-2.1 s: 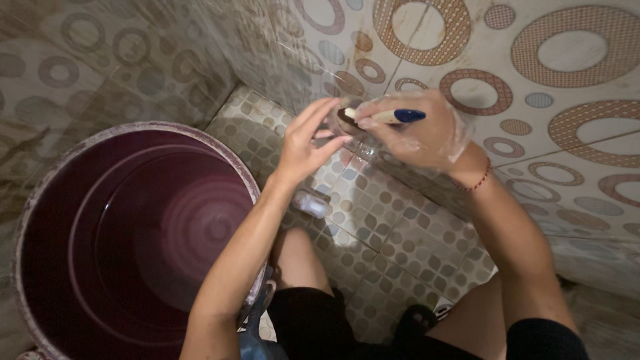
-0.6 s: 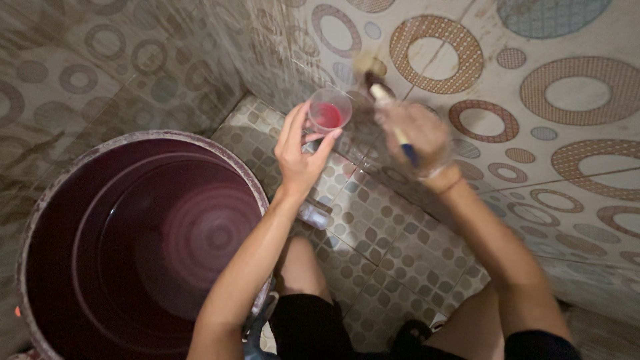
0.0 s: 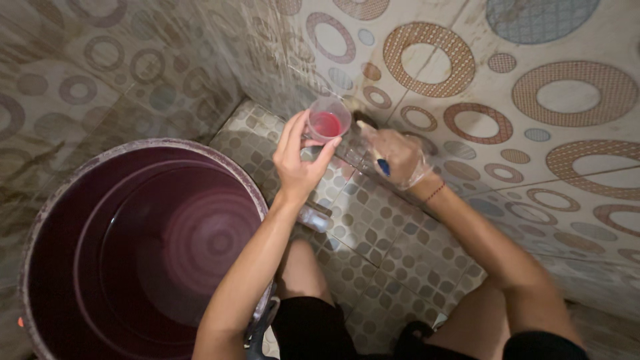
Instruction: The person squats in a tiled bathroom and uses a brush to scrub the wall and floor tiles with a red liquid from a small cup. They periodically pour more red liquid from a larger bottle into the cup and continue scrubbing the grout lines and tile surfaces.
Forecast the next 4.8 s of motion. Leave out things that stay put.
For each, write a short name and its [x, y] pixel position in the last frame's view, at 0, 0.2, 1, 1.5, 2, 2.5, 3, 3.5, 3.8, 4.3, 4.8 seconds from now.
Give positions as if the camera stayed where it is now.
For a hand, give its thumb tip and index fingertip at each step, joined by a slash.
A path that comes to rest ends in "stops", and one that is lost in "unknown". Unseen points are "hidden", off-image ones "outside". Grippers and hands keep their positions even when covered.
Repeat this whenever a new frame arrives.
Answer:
small clear plastic cup: [328, 119] [329, 120] [328, 121] [328, 120] [328, 120] [331, 120] [335, 124] [338, 127] [331, 123] [330, 120] [329, 116]
paintbrush with blue-tipped cream handle: [368, 137] [384, 114] [382, 114] [369, 136] [393, 100] [392, 125] [372, 135] [360, 133] [365, 121] [393, 100] [382, 107]
left hand: [336, 138]/[309, 109] [336, 139]/[310, 111] [334, 139]/[310, 111] [334, 137]/[310, 109] [335, 138]/[309, 110] [336, 139]/[314, 108] [339, 144]/[321, 111] [341, 148]/[325, 113] [337, 141]/[317, 111] [336, 138]/[313, 109] [334, 134]/[309, 106]
right hand: [370, 144]/[361, 123] [381, 126]/[381, 110] [381, 132]/[376, 117] [371, 146]/[354, 131] [392, 117]/[390, 109] [392, 132]/[390, 123] [361, 137]/[358, 127] [353, 137]/[346, 131] [361, 131]/[356, 123] [385, 114]/[382, 104] [385, 124]/[376, 110]

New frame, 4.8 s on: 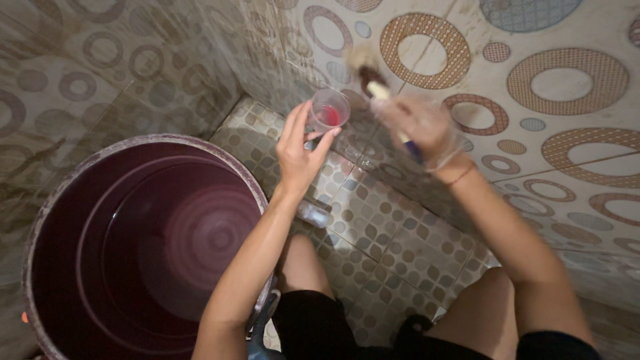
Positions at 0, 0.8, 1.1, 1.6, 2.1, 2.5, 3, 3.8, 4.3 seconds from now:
paintbrush with blue-tipped cream handle: [385, 101] [382, 99] [391, 89] [371, 110] [368, 129] [382, 91] [362, 136] [377, 118] [368, 111]
left hand: [335, 128]/[310, 99] [332, 126]/[305, 98] [331, 126]/[304, 97] [331, 126]/[305, 98] [332, 124]/[305, 95] [332, 125]/[305, 96] [331, 125]/[306, 97] [339, 136]/[322, 100] [339, 140]/[326, 102]
right hand: [387, 119]/[380, 104] [387, 121]/[379, 104] [389, 108]/[389, 96] [370, 122]/[364, 111] [370, 137]/[360, 127] [381, 109]/[377, 103] [368, 148]/[356, 137] [367, 118]/[367, 114] [357, 108]/[352, 112]

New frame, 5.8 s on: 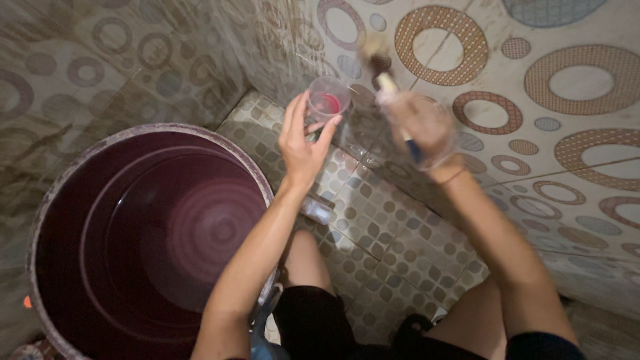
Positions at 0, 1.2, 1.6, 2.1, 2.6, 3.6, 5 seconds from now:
small clear plastic cup: [328, 99] [329, 95] [329, 94] [330, 94] [328, 93] [330, 91] [353, 113]
paintbrush with blue-tipped cream handle: [391, 95] [368, 127] [369, 119] [365, 146] [369, 123] [360, 139] [389, 115]
left hand: [335, 118]/[310, 90] [337, 114]/[307, 86] [338, 114]/[309, 85] [339, 113]/[311, 85] [336, 112]/[307, 85] [338, 111]/[309, 82] [351, 134]/[344, 96]
right hand: [393, 111]/[384, 99] [372, 142]/[363, 129] [370, 137]/[363, 121] [367, 156]/[359, 144] [370, 142]/[363, 130] [364, 150]/[352, 139] [376, 115]/[379, 113]

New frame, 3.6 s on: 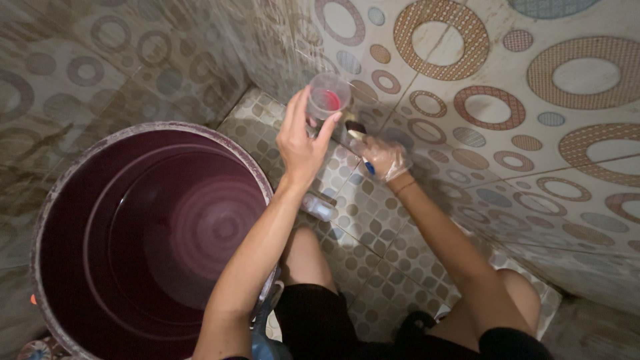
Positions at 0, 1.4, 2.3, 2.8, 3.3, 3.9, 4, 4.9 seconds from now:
small clear plastic cup: [328, 95] [351, 117] [332, 102] [328, 100] [327, 98] [332, 102] [336, 106] [373, 135]
paintbrush with blue-tipped cream handle: [360, 142] [387, 121] [390, 132] [377, 115] [363, 128] [362, 160] [366, 159] [417, 159]
left hand: [336, 115]/[306, 86] [350, 139]/[342, 100] [339, 121]/[311, 93] [335, 118]/[307, 91] [333, 117]/[304, 88] [337, 120]/[311, 89] [341, 124]/[318, 89] [367, 157]/[369, 116]
right hand: [364, 153]/[352, 143] [374, 120]/[376, 118] [397, 151]/[388, 137] [378, 133]/[375, 123] [367, 151]/[362, 137] [366, 170]/[360, 164] [370, 168]/[365, 162] [412, 167]/[411, 153]

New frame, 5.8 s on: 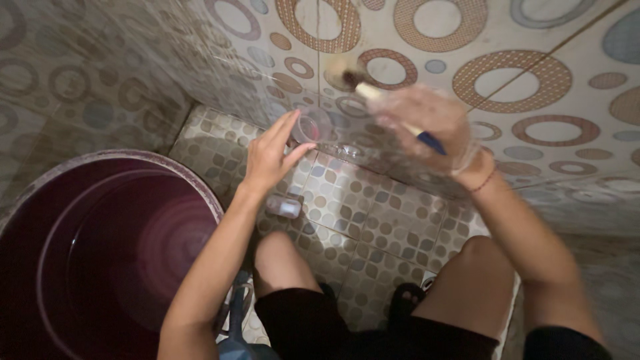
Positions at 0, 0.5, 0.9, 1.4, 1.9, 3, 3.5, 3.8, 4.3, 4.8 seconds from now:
paintbrush with blue-tipped cream handle: [383, 102] [457, 96] [374, 94] [423, 120] [430, 140] [420, 137] [393, 102] [447, 135] [372, 105] [393, 129]
right hand: [384, 121]/[374, 115] [460, 117]/[450, 110] [374, 114]/[373, 101] [412, 137]/[414, 123] [421, 159]/[422, 148] [416, 147]/[410, 141] [391, 115]/[389, 105] [446, 139]/[440, 137] [371, 117]/[367, 108] [391, 138]/[390, 133]

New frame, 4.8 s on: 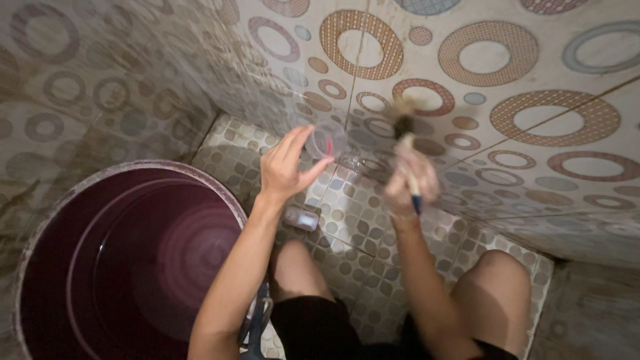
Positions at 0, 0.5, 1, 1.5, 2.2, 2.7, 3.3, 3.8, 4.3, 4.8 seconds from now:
small clear plastic cup: [326, 142] [323, 140] [328, 148] [327, 146] [310, 131] [307, 129] [305, 130] [299, 126] [295, 127] [307, 137]
paintbrush with blue-tipped cream handle: [407, 150] [366, 147] [376, 154] [358, 150] [347, 76] [345, 112] [356, 105] [406, 93] [346, 153] [357, 163]
left hand: [330, 156]/[309, 126] [325, 158]/[309, 124] [329, 167]/[317, 131] [326, 166]/[314, 130] [316, 150]/[289, 119] [314, 147]/[285, 117] [312, 147]/[283, 119] [308, 144]/[277, 115] [304, 144]/[272, 117] [311, 156]/[286, 120]
right hand: [405, 159]/[405, 154] [367, 154]/[366, 144] [383, 147]/[371, 147] [354, 148]/[347, 144] [344, 96]/[339, 82] [344, 131]/[336, 119] [353, 122]/[351, 115] [395, 110]/[389, 97] [351, 167]/[340, 154] [358, 176]/[351, 163]

